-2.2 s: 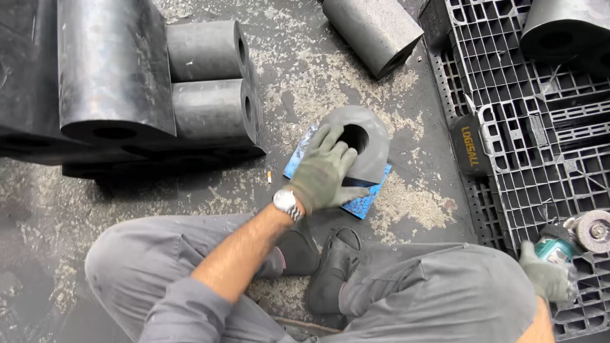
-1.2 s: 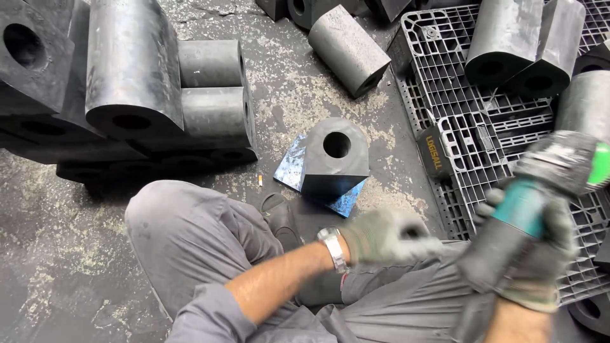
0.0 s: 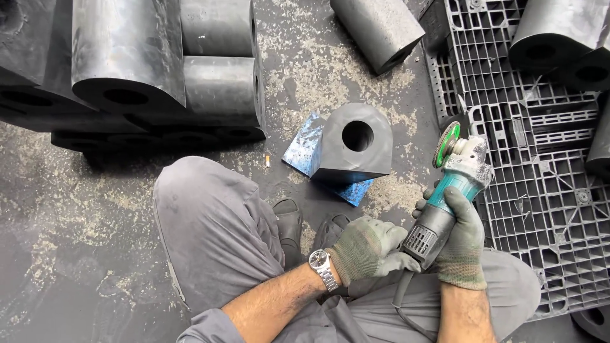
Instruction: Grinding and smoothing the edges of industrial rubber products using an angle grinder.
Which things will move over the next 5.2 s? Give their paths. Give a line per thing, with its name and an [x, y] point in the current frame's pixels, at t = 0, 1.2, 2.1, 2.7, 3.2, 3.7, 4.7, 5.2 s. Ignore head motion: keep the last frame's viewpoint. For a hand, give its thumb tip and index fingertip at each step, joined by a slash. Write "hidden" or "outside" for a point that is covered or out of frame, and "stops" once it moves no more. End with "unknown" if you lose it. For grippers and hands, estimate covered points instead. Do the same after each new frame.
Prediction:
teal angle grinder with green disc: [452, 192] [450, 206] [411, 206] [424, 203] [420, 206] [416, 205] [394, 205] [379, 198]
D-shaped black rubber block with hole: [354, 148] [354, 148] [346, 141] [345, 142] [345, 143] stops
left hand: [413, 266]/[393, 241] [363, 135]/[347, 131] [334, 127]/[335, 105] [334, 129]/[335, 108] [334, 129]/[334, 109] [331, 127]/[333, 109] [329, 125]/[336, 115] [329, 125]/[335, 117]
right hand: [452, 191]/[438, 187] [435, 210]/[438, 201] [395, 220]/[411, 201] [402, 215]/[424, 203] [402, 221]/[417, 201] [397, 218]/[415, 201] [377, 219]/[392, 196] [362, 213]/[377, 191]

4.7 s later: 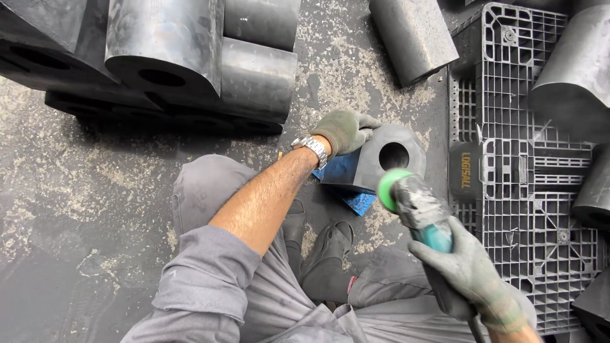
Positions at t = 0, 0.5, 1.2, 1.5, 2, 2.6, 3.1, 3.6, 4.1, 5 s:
teal angle grinder with green disc: [432, 235] [419, 225] [424, 219] [430, 229] [487, 252] [448, 252] [461, 241] [468, 240] [450, 252] [450, 239]
D-shaped black rubber block with hole: [383, 160] [383, 161] [383, 162] [385, 162] [392, 162] stops
left hand: [371, 135]/[378, 125] [370, 136]/[376, 127] [371, 136]/[378, 126] [371, 136]/[377, 127] [388, 156]/[372, 120] [394, 154]/[414, 126] [394, 153]/[410, 125] stops
right hand: [414, 247]/[428, 223] [401, 238]/[414, 216] [406, 232]/[421, 214] [414, 242]/[426, 221] [472, 259]/[476, 246] [427, 261]/[442, 235] [443, 252]/[452, 228] [449, 250]/[457, 226] [430, 261]/[442, 230] [430, 249]/[440, 228]

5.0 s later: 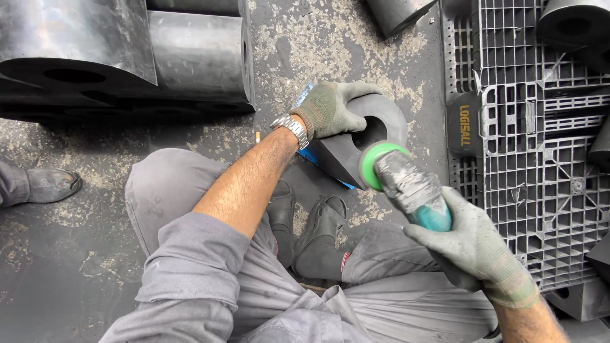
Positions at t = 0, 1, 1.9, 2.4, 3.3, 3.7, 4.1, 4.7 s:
teal angle grinder with green disc: [429, 214] [476, 206] [450, 215] [450, 210] [459, 217] [437, 219] [440, 213] [440, 214]
left hand: [361, 125]/[377, 91] [361, 124]/[354, 87] [380, 108]/[380, 104] [381, 107]/[381, 103] [358, 132]/[352, 80] [378, 136]/[374, 88] [381, 113]/[378, 91] [380, 112]/[375, 90]
right hand: [406, 229]/[420, 202] [463, 211]/[462, 198] [428, 225]/[438, 205] [426, 218]/[434, 201] [440, 223]/[446, 209] [418, 227]/[422, 206] [421, 218]/[427, 198] [422, 222]/[424, 202]

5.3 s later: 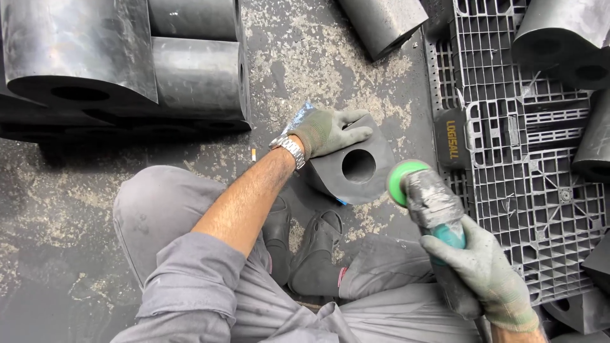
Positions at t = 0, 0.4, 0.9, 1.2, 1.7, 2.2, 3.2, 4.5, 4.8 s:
teal angle grinder with green disc: [445, 234] [441, 242] [428, 245] [433, 245] [432, 244] [418, 247] [395, 235] [410, 250] [398, 243]
right hand: [427, 242]/[430, 220] [421, 249]/[426, 229] [410, 256]/[414, 235] [412, 254]/[420, 227] [410, 253]/[421, 225] [396, 257]/[407, 228] [375, 246]/[387, 227] [390, 259]/[400, 238] [381, 253]/[388, 228]

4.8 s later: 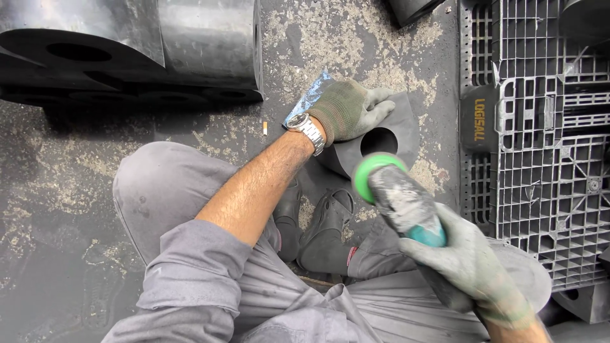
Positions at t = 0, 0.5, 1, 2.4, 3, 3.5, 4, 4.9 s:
teal angle grinder with green disc: [421, 232] [433, 236] [431, 242] [414, 234] [412, 229] [398, 220] [404, 240] [405, 236]
left hand: [392, 107]/[394, 91] [393, 109]/[393, 102] [390, 110]/[394, 102] [369, 140]/[396, 75] [386, 110]/[393, 76] [381, 97]/[393, 79] stops
right hand: [402, 242]/[410, 215] [414, 248]/[421, 218] [407, 252]/[418, 221] [404, 241]/[404, 224] [403, 234]/[398, 222] [387, 224]/[387, 214] [393, 248]/[393, 226] [395, 243]/[391, 221]

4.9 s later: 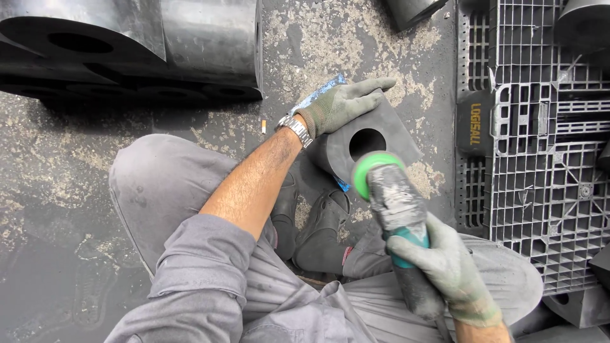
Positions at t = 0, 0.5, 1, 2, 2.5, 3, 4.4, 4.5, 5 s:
teal angle grinder with green disc: [404, 234] [408, 233] [398, 229] [425, 247] [393, 233] [395, 225] [421, 243] [412, 245] [420, 242]
left hand: [380, 98]/[393, 80] [377, 103]/[392, 87] [374, 105]/[391, 91] [363, 129]/[401, 92] [363, 130]/[398, 94] [381, 105]/[396, 94] [382, 102]/[392, 97] stops
right hand: [394, 241]/[391, 220] [396, 240]/[396, 222] [384, 234]/[385, 216] [424, 252]/[417, 235] [389, 241]/[385, 215] [393, 234]/[387, 217] [418, 251]/[414, 234] [411, 252]/[408, 240] [421, 248]/[409, 234]

